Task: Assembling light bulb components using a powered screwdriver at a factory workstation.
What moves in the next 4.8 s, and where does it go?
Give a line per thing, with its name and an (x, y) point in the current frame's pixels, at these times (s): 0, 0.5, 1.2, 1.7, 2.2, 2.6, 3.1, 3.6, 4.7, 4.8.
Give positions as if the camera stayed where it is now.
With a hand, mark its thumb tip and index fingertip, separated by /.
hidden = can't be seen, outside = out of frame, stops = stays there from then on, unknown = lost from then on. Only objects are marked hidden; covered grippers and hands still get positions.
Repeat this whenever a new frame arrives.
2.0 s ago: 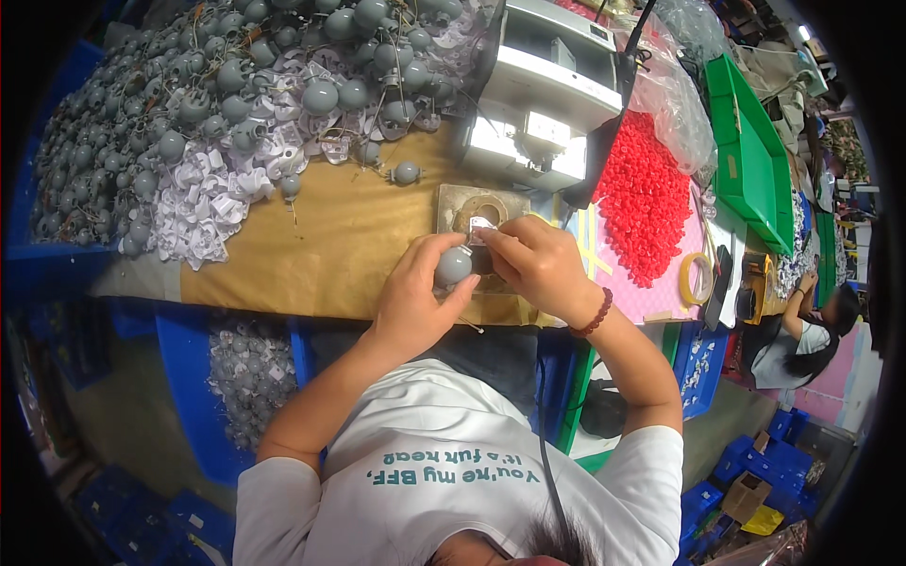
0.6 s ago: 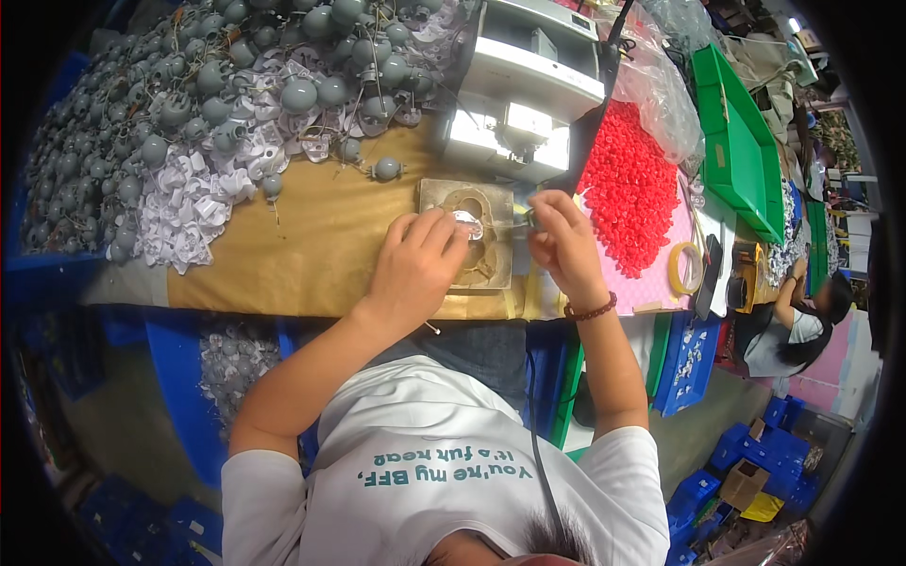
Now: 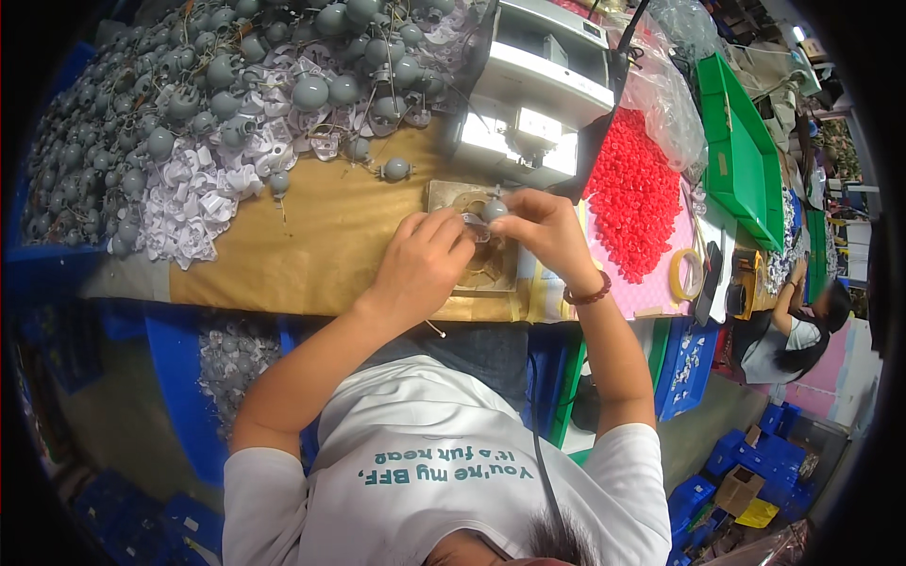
black powered screwdriver: (597, 127) (597, 127) (634, 133) (624, 65) (611, 128) (611, 136) (596, 176) (618, 157) (597, 131) (597, 131)
grey bulb piece with string: (494, 211) (480, 210) (482, 210) (481, 211) (478, 211) (478, 212) (478, 212) (478, 213) (484, 222) (479, 224)
left hand: (452, 259)/(469, 238) (461, 251)/(468, 227) (470, 239)/(476, 211) (469, 238)/(476, 210) (470, 237)/(471, 211) (469, 238)/(474, 213) (467, 239)/(470, 215) (469, 236)/(471, 205) (471, 242)/(475, 212) (466, 245)/(467, 213)
right hand: (490, 225)/(493, 210) (472, 224)/(494, 193) (613, 128)/(642, 118) (575, 47)/(588, 41) (503, 149)/(534, 136) (498, 167)/(524, 158) (482, 209)/(520, 150) (530, 173)/(563, 138) (503, 159)/(493, 162) (510, 168)/(499, 161)

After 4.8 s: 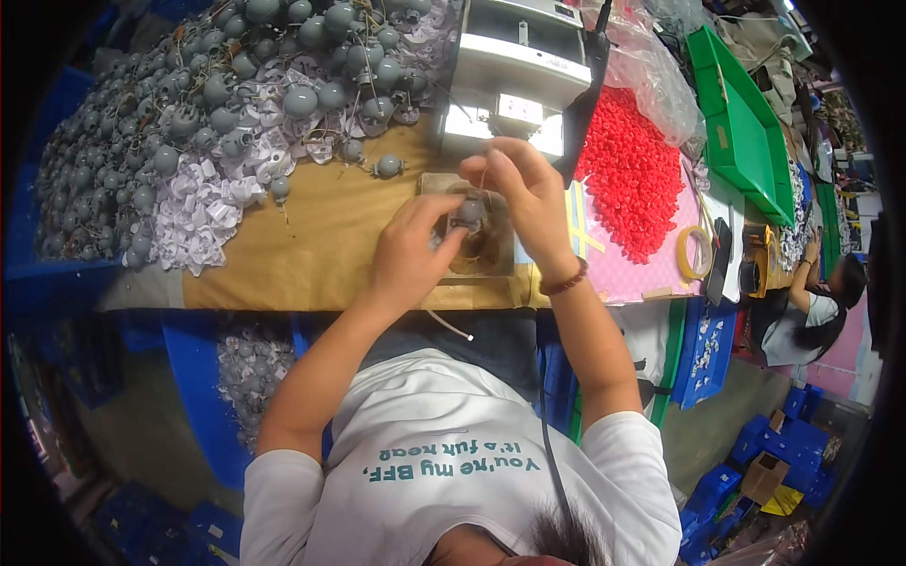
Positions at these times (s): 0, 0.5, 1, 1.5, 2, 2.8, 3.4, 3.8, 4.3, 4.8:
grey bulb piece with string: (378, 110) (378, 110) (378, 110) (378, 110) (378, 110) (372, 122) (407, 264) (409, 279) (413, 308) (463, 281)
small white plastic plate: hidden hidden hidden (326, 230) (476, 221) (466, 215) stops
tiny red plastic piece: hidden hidden hidden hidden (502, 216) (467, 216) (465, 216) (464, 217) (462, 217) hidden
left hand: (460, 233)/(458, 202) (294, 420)/(290, 406) (312, 238)/(309, 227) (318, 242)/(318, 226) (469, 235)/(473, 218) (366, 141)/(360, 112) (410, 275)/(416, 240) (405, 351)/(415, 353) (453, 329)/(442, 278) (462, 287)/(475, 277)
right hand: (493, 154)/(484, 148) (604, 196)/(601, 186) (614, 189)/(609, 182) (600, 202)/(593, 193) (512, 220)/(517, 207) (475, 228)/(477, 205) (440, 205)/(437, 182) (441, 279)/(397, 227) (487, 290)/(470, 263) (486, 244)/(466, 218)

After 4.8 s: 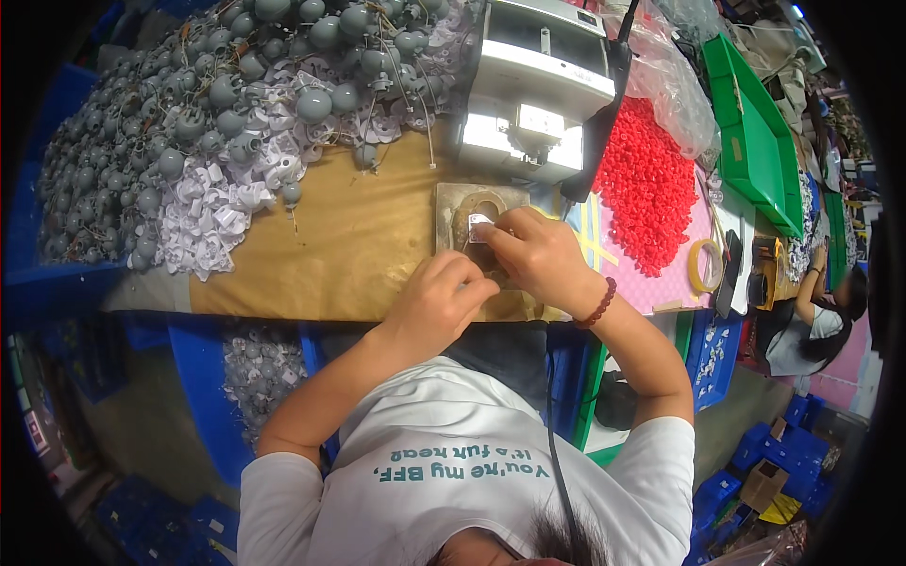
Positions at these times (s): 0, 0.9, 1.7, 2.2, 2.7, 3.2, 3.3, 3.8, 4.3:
black powered screwdriver: (602, 123) (602, 123) (602, 123) (602, 123) (702, 150) (585, 48) (579, 62) (601, 125) (612, 146)
grey bulb piece with string: (479, 299) (540, 263) (491, 217) (489, 210) (492, 211) (491, 213) (490, 213) (487, 209) hidden
left hand: (476, 301)/(490, 292) (458, 259)/(482, 227) (458, 257)/(474, 237) (479, 238)/(481, 211) (484, 236)/(485, 212) (483, 237)/(484, 208) (482, 237)/(484, 209) (482, 237)/(483, 209) (480, 239)/(480, 215)
right hand: (502, 257)/(482, 231) (554, 260)/(545, 225) (493, 234)/(495, 199) (526, 195)/(544, 157) (642, 119)/(686, 93) (530, 47)/(551, 39) (522, 69)/(546, 64) (495, 168)/(530, 113) (489, 190)/(508, 135)

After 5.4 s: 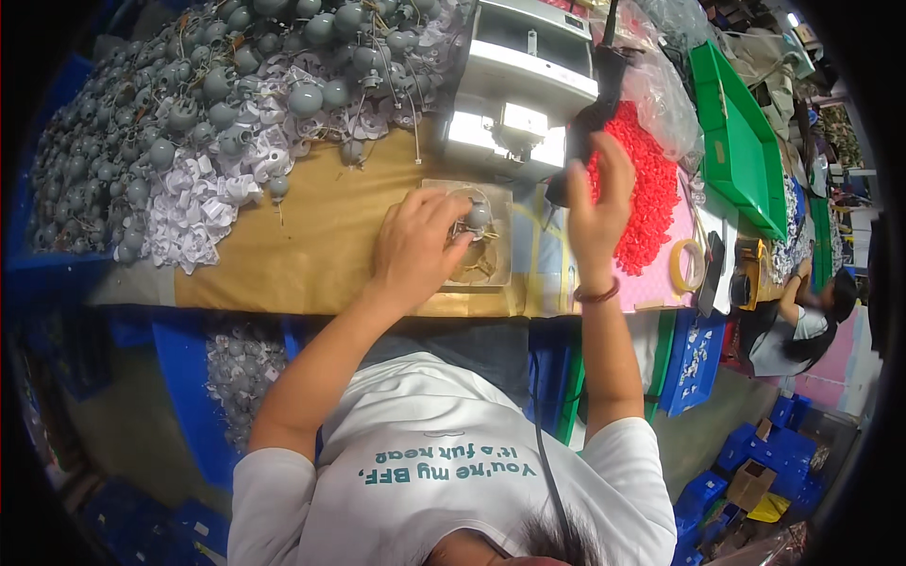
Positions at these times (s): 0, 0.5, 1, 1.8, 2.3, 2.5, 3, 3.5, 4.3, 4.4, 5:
grey bulb piece with string: (477, 215) (470, 215) (474, 217) (477, 214) (481, 213) (480, 213) (482, 215) (340, 287) hidden hidden hidden
left hand: (465, 236)/(462, 208) (465, 237)/(463, 212) (467, 238)/(465, 211) (466, 237)/(467, 208) (466, 233)/(468, 205) (467, 234)/(470, 206) (466, 235)/(470, 208) (323, 308)/(334, 281) (248, 210)/(252, 191) (250, 198)/(255, 180) (285, 262)/(280, 229)
right hand: (565, 168)/(585, 144) (469, 185)/(472, 174) (474, 190)/(476, 176) (483, 190)/(473, 187) (501, 187)/(488, 186) (505, 184)/(493, 181) (531, 169)/(515, 170) (592, 209)/(589, 200) (606, 209)/(606, 200) (612, 218)/(611, 207) (550, 255)/(550, 246)

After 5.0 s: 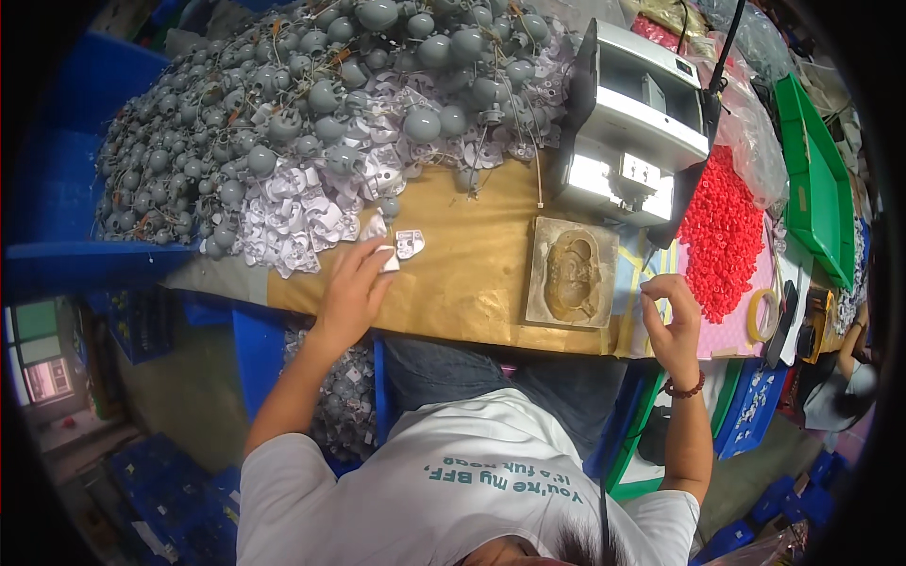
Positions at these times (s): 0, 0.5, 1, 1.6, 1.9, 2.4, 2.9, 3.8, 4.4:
grey bulb piece with string: (420, 125) (420, 125) (420, 125) (426, 128) (557, 290) (541, 312) (544, 293) (610, 249) (582, 248)
small white plastic plate: (386, 259) (547, 287) (570, 263) (579, 269) (578, 268) (575, 265) stops
left hand: (389, 278)/(387, 246) (528, 301)/(535, 284) (528, 257)/(528, 225) (442, 155)/(427, 85) (566, 303)/(564, 241) (556, 324)/(547, 290) (546, 304)/(551, 272) (556, 298)/(571, 270) (560, 293)/(571, 273)
right hand: (645, 301)/(647, 293) (610, 294)/(613, 285) (581, 281)/(578, 269) (601, 281)/(609, 250) (584, 323)/(595, 250) (589, 300)/(582, 275) (591, 300)/(583, 274) (610, 269)/(610, 232) (576, 267)/(596, 243)

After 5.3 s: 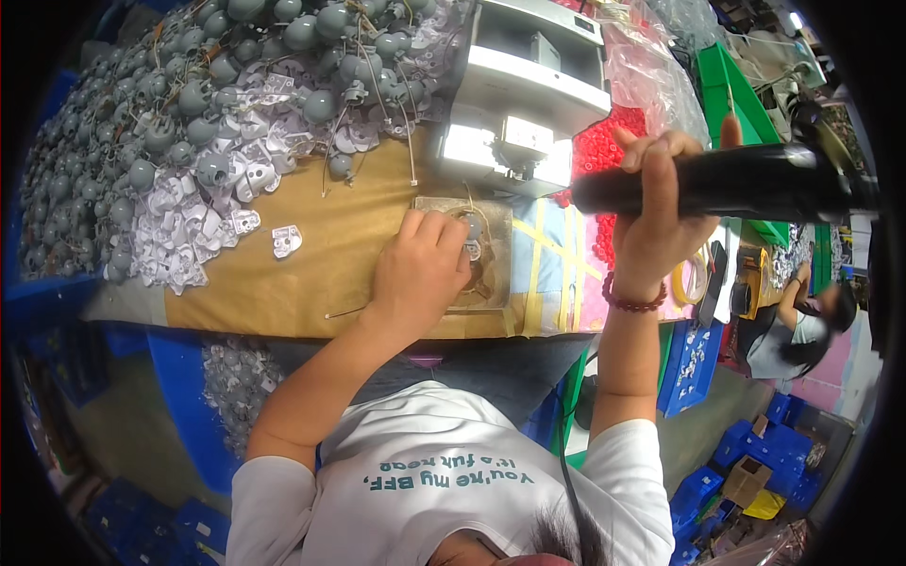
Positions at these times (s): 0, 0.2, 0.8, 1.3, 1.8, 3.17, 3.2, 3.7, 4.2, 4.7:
black powered screwdriver: (708, 184) (689, 119) (617, 134) (620, 186) (610, 217) (597, 132) stops
grey bulb piece with string: (469, 225) (474, 225) (472, 235) hidden hidden (457, 276) (435, 297) hidden hidden hidden
small white plastic plate: (286, 241) (286, 241) (286, 241) (286, 241) (286, 241) (286, 241) (286, 241) (286, 241) (287, 239) (432, 268)
left hand: (461, 255)/(466, 230) (464, 257)/(467, 230) (463, 256)/(464, 230) (461, 257)/(466, 230) (461, 257)/(462, 232) (435, 298)/(438, 269) (417, 314)/(420, 286) (281, 419)/(276, 411) (271, 286)/(280, 261) (426, 283)/(431, 259)
right hand: (637, 147)/(699, 116) (611, 90)/(673, 40) (496, 171)/(523, 154) (482, 219)/(529, 134) (479, 227)/(508, 174) (499, 220)/(491, 209) (513, 225)/(505, 214) (585, 212)/(580, 194) (588, 206)/(589, 196) (595, 218)/(595, 210)

